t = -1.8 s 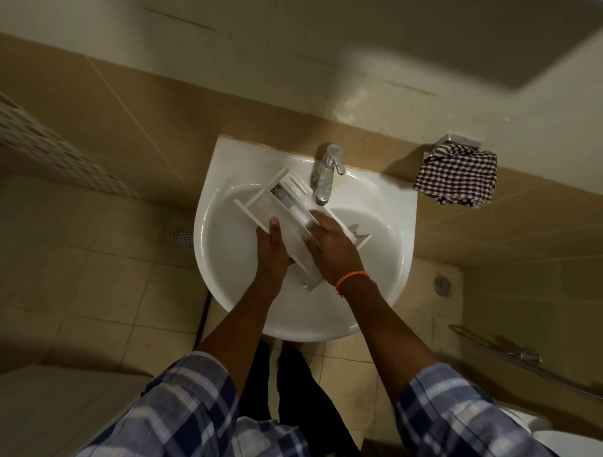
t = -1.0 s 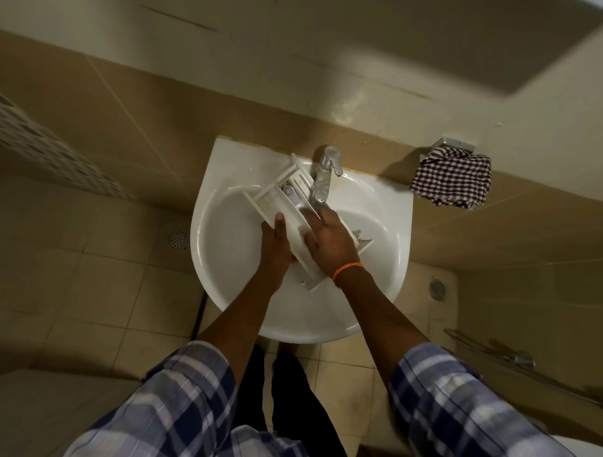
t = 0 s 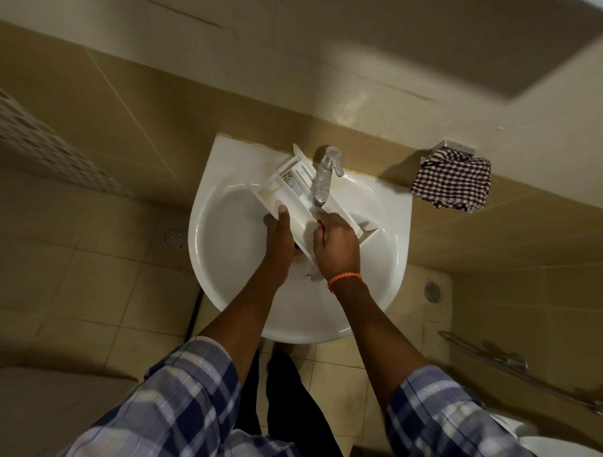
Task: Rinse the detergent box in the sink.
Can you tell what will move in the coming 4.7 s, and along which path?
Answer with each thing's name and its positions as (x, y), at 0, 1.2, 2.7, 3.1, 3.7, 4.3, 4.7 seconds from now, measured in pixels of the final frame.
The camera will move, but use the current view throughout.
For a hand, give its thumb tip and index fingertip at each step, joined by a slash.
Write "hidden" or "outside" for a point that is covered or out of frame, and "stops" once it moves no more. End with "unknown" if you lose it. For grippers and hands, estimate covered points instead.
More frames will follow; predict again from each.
white plastic detergent drawer: (314, 210) (310, 213) (317, 212) (314, 212) (311, 217) (281, 224) (298, 236)
left hand: (284, 207)/(279, 210) (282, 211)/(280, 207) (285, 207)/(282, 210) (285, 207)/(283, 210) (283, 208)/(282, 212) (279, 225)/(248, 217) (309, 260)/(282, 222)
right hand: (320, 227)/(316, 211) (307, 226)/(308, 207) (300, 229)/(304, 200) (301, 226)/(302, 197) (328, 228)/(322, 222) (325, 253)/(319, 220) (336, 218)/(323, 226)

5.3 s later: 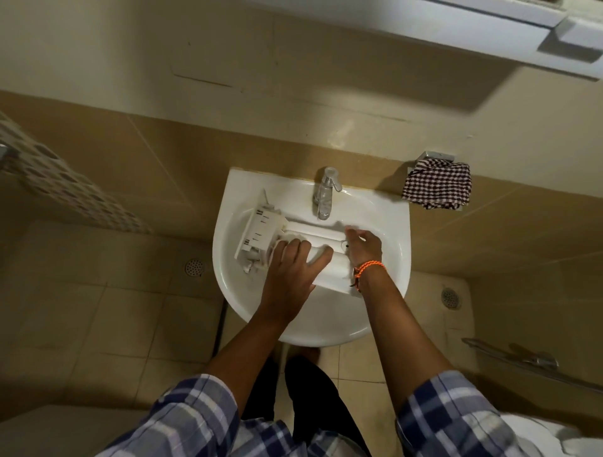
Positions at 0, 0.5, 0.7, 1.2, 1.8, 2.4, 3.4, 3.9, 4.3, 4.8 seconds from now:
white plastic detergent drawer: (300, 247) (303, 242) (296, 238) (293, 228) (299, 225) (290, 231) (293, 231) (314, 236) (305, 235) (312, 243)
left hand: (310, 284)/(321, 248) (264, 226)/(240, 218) (255, 221)/(253, 224) (255, 219)/(253, 229) (255, 218)/(254, 222) (249, 223)/(251, 232) (250, 218)/(251, 229) (270, 220)/(271, 229) (261, 217)/(262, 229) (268, 223)/(269, 235)
right hand: (347, 226)/(347, 235) (344, 211)/(345, 206) (335, 206)/(339, 205) (341, 214)/(348, 204) (323, 255)/(327, 230) (312, 239)/(322, 216) (322, 245)/(323, 219) (301, 248)/(302, 220) (324, 244)/(323, 219) (295, 232)/(293, 215)

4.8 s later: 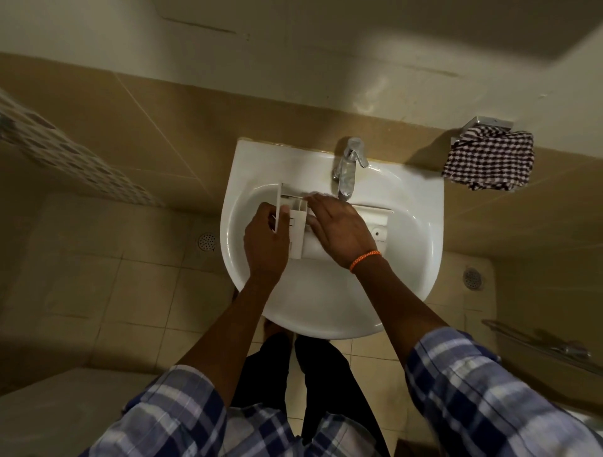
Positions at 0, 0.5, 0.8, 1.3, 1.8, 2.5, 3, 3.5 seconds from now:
white plastic detergent drawer: (332, 228) (321, 225) (318, 225) (319, 223) (319, 224) (311, 224) (304, 214) (305, 216)
left hand: (281, 205)/(283, 218) (273, 206)/(275, 220) (269, 206)/(271, 220) (270, 204)/(272, 218) (269, 206)/(272, 217) (263, 204)/(265, 220) (255, 195)/(255, 216) (257, 205)/(258, 221)
right hand: (311, 214)/(310, 195) (326, 211)/(341, 195) (357, 209)/(359, 194) (342, 208)/(352, 194) (320, 216)/(317, 191) (337, 217)/(352, 193) (335, 222)/(336, 194) (349, 239)/(355, 209)

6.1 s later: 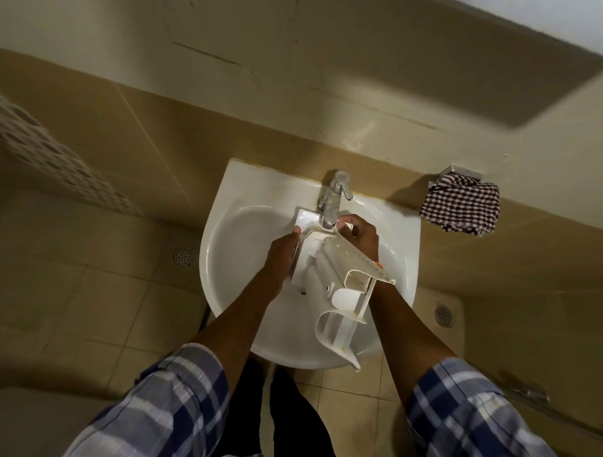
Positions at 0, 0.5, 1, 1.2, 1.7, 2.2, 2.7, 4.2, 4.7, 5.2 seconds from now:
white plastic detergent drawer: (334, 285) (332, 270) (317, 273) (317, 247) (309, 256) (325, 267) (318, 260) (314, 253) (299, 257) (280, 242)
left hand: (298, 228)/(304, 235) (297, 249)/(293, 256) (280, 240)/(280, 232) (277, 243)/(280, 234) (284, 236)/(280, 241) (308, 262)/(313, 259) (293, 246)/(296, 243) (285, 251)/(284, 255) (337, 289)/(303, 280) (325, 254)/(262, 241)

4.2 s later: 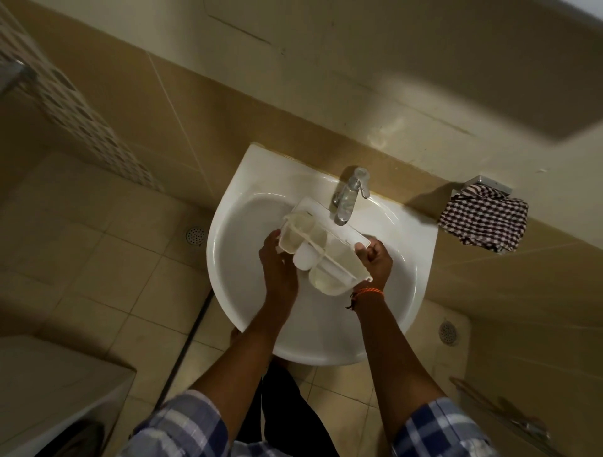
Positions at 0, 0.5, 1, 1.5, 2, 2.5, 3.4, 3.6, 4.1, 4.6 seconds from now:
white plastic detergent drawer: (322, 248) (307, 249) (289, 231) (297, 230) (301, 253) (307, 253) (282, 234) (300, 229) (306, 232) (293, 213)
left hand: (294, 242)/(292, 246) (340, 287)/(308, 273) (332, 249)/(272, 228) (303, 248)/(278, 224) (307, 262)/(300, 241) (302, 255)/(299, 244) (292, 235)/(271, 219) (304, 245)/(286, 220) (306, 251)/(287, 218) (276, 205)/(276, 191)
right hand: (358, 244)/(358, 244) (351, 261)/(354, 262) (339, 266)/(340, 244) (357, 251)/(346, 227) (354, 237)/(348, 223) (326, 258)/(344, 235) (345, 257)/(331, 249) (334, 253)/(321, 243) (333, 254)/(322, 240) (299, 251)/(323, 231)

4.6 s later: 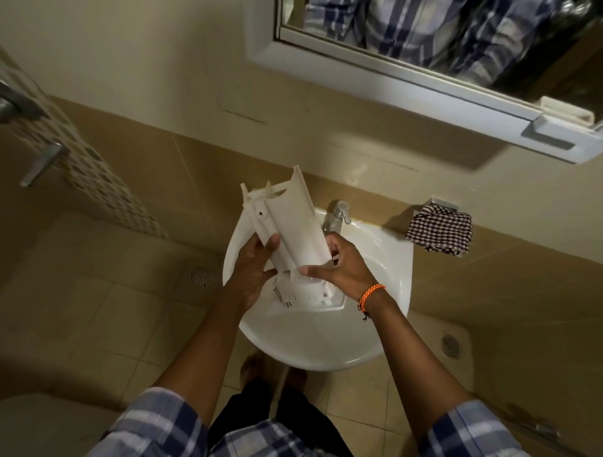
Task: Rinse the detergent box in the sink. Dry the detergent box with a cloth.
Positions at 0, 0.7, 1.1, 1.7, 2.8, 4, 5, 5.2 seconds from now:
white plastic detergent drawer: (292, 240) (283, 246) (290, 251) (342, 254) (286, 326) outside hidden hidden
checkered cloth: (440, 229) (440, 229) (440, 229) (433, 227) (374, 282) outside hidden hidden
left hand: (279, 236)/(277, 225) (269, 242)/(283, 246) (261, 240)/(266, 244) (314, 237)/(311, 245) (249, 309)/(265, 310) outside unknown
right hand: (300, 268)/(317, 252) (304, 247)/(297, 250) (341, 226)/(338, 233) (418, 232)/(436, 211) (381, 293)/(384, 265) outside unknown

